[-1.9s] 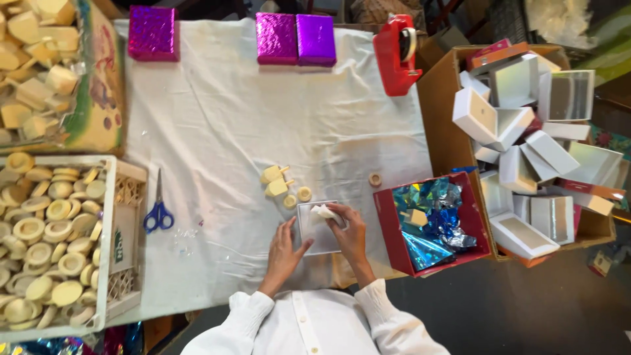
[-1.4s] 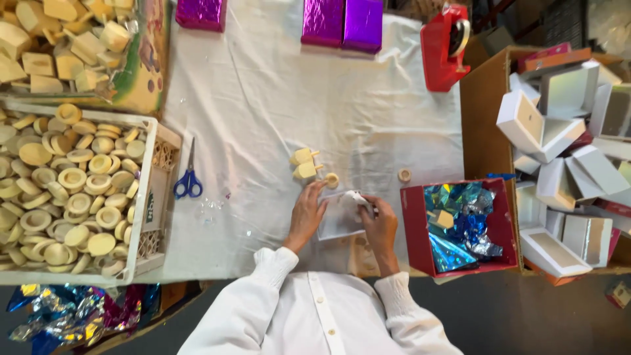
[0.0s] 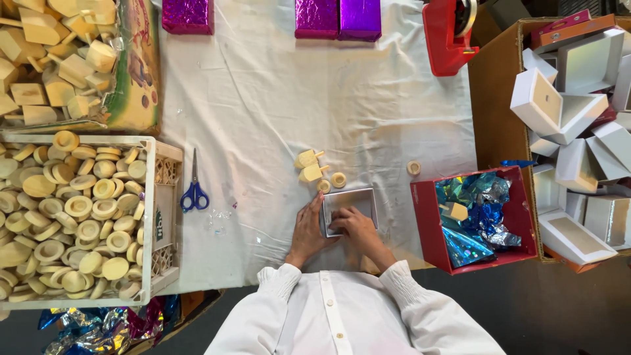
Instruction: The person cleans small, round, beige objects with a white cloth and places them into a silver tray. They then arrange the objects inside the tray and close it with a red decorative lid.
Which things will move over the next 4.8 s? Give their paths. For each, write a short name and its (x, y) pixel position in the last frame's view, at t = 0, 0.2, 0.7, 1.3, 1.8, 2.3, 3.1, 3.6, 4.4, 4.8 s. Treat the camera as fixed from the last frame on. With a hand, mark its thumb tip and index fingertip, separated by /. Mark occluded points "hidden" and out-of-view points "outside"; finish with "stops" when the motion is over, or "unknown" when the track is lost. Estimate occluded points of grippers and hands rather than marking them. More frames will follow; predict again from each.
small white open box: (350, 212) (348, 212) (348, 210) (348, 212) (347, 212) (347, 209) (341, 195) stops
left hand: (340, 236)/(320, 196) (342, 236)/(320, 196) (342, 235)/(319, 195) (341, 235)/(319, 196) (341, 236)/(318, 196) (338, 233)/(317, 193) (336, 219)/(310, 177) (340, 220)/(312, 178) stops
right hand: (341, 230)/(332, 224) (340, 227)/(331, 221) (350, 219)/(340, 200) (352, 224)/(349, 217) (356, 216)/(352, 209) (338, 212)/(331, 201) (324, 195)/(320, 185) (344, 212)/(336, 208) (333, 198)/(328, 186) (345, 212)/(338, 210)

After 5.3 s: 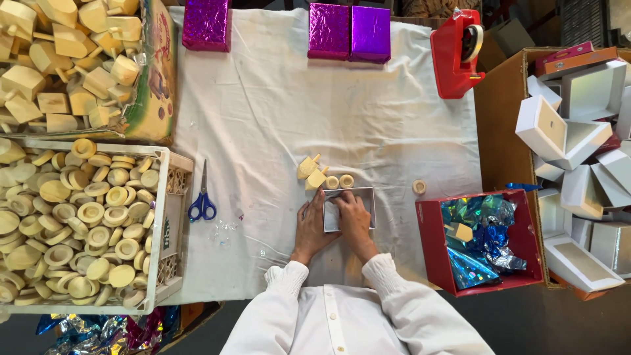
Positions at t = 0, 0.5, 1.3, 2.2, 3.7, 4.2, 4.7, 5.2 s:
right hand: (341, 210)/(332, 200) (341, 212)/(337, 198) (339, 228)/(332, 226) (355, 219)/(355, 214) (338, 230)/(329, 228) (346, 217)/(340, 199) (346, 222)/(340, 215) (334, 225)/(326, 216)

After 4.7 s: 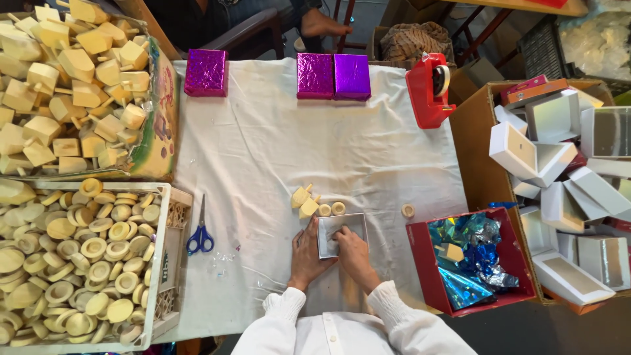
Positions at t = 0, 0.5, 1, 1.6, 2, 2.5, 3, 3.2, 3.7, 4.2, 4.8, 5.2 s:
right hand: (342, 244)/(336, 237) (330, 247)/(322, 238) (339, 253)/(332, 251) (349, 233)/(342, 225) (349, 242)/(348, 234) (335, 241)/(330, 232) (327, 240)/(323, 229) (329, 246)/(319, 235) (337, 255)/(328, 253) (335, 241)/(325, 228) (340, 244)/(344, 244) (330, 241)/(329, 243)

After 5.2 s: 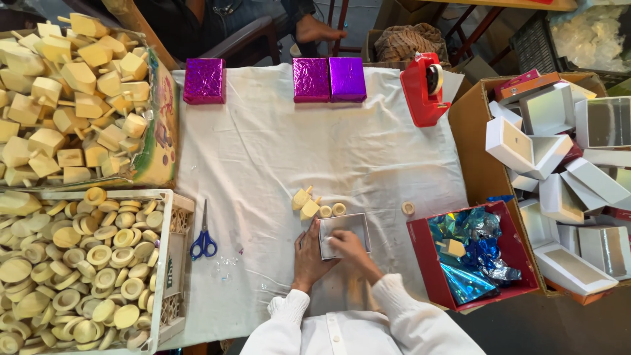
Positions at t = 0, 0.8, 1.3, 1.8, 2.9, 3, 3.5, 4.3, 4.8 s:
small white cloth: hidden hidden hidden hidden hidden hidden (345, 258) (335, 244) (363, 236)
beige wooden spinning top: (310, 209) (310, 209) (312, 210) (331, 232) (341, 245) (338, 243) (329, 233) (325, 230) (324, 231)
left hand: (340, 258)/(315, 220) (311, 233)/(311, 216) (304, 216)/(316, 200) (335, 247)/(323, 219) (340, 247)/(333, 226) (335, 238)/(332, 229) (318, 237)/(318, 228) (315, 238)/(315, 230) (305, 208)/(292, 190)
right hand: (331, 240)/(331, 242) (360, 261)/(361, 245) (359, 262)/(360, 249) (356, 260)/(356, 250) (343, 259)/(345, 235) (338, 258)/(343, 237) (331, 241)/(339, 230) (329, 234)/(335, 229) (355, 241)/(356, 232)

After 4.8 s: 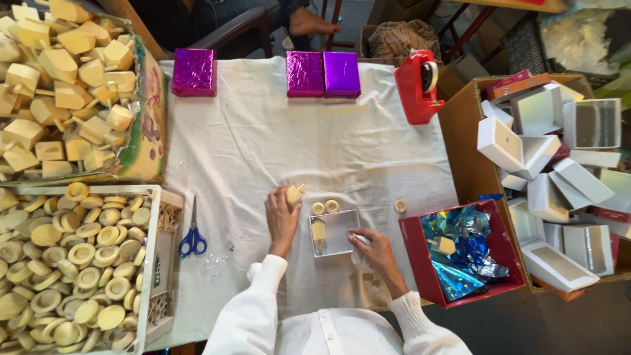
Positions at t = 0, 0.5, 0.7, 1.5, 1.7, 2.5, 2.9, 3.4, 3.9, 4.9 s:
small white cloth: (360, 238) (361, 272) (361, 272) (361, 272) (361, 272) (361, 272) (361, 272) (361, 272) (361, 272) hidden
beige wooden spinning top: (293, 194) (336, 231) (341, 245) (348, 245) (352, 247) (348, 234) (351, 231) (352, 229) (351, 227) (347, 222)
left hand: (299, 204)/(286, 186) (339, 237)/(325, 217) (342, 253)/(335, 219) (345, 257)/(341, 244) (343, 250)/(336, 229) (352, 247)/(349, 244) (356, 250)/(351, 246) (346, 240)/(347, 236) (349, 236)/(349, 226) (326, 234)/(323, 221)
right hand: (349, 238)/(351, 229) (353, 243)/(354, 234) (358, 237)/(358, 226) (359, 248)/(352, 243) (358, 250)/(357, 242) (369, 244)/(369, 237) (364, 246)/(368, 236) (364, 246)/(365, 238) (362, 245)/(363, 235) (348, 236)/(351, 219)

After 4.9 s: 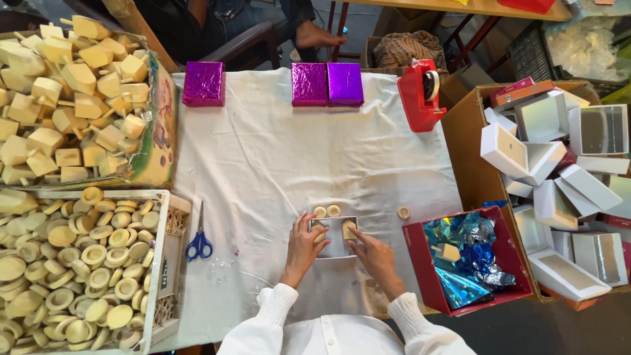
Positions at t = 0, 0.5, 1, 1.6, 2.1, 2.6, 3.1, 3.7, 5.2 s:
round beige wooden disc: (333, 211) (333, 211) (333, 211) (336, 202) (348, 225) (336, 229) stops
round beige wooden disc: (319, 212) (319, 212) (319, 212) (321, 208) (322, 211) (298, 217) (303, 249) (339, 244) (335, 241)
left hand: (327, 241)/(325, 228) (328, 238)/(323, 224) (315, 209)/(317, 206) (318, 211)/(324, 204) (316, 211)/(326, 204) (301, 229)/(292, 212) (306, 260)/(297, 242) (334, 245)/(339, 234) (336, 239)/(331, 229)
right hand: (350, 244)/(353, 226) (350, 237)/(350, 225) (341, 204)/(339, 197) (342, 209)/(331, 201) (353, 232)/(345, 213) (342, 237)/(335, 223) (339, 241)/(336, 231) (358, 244)/(359, 228) (343, 257)/(337, 243)

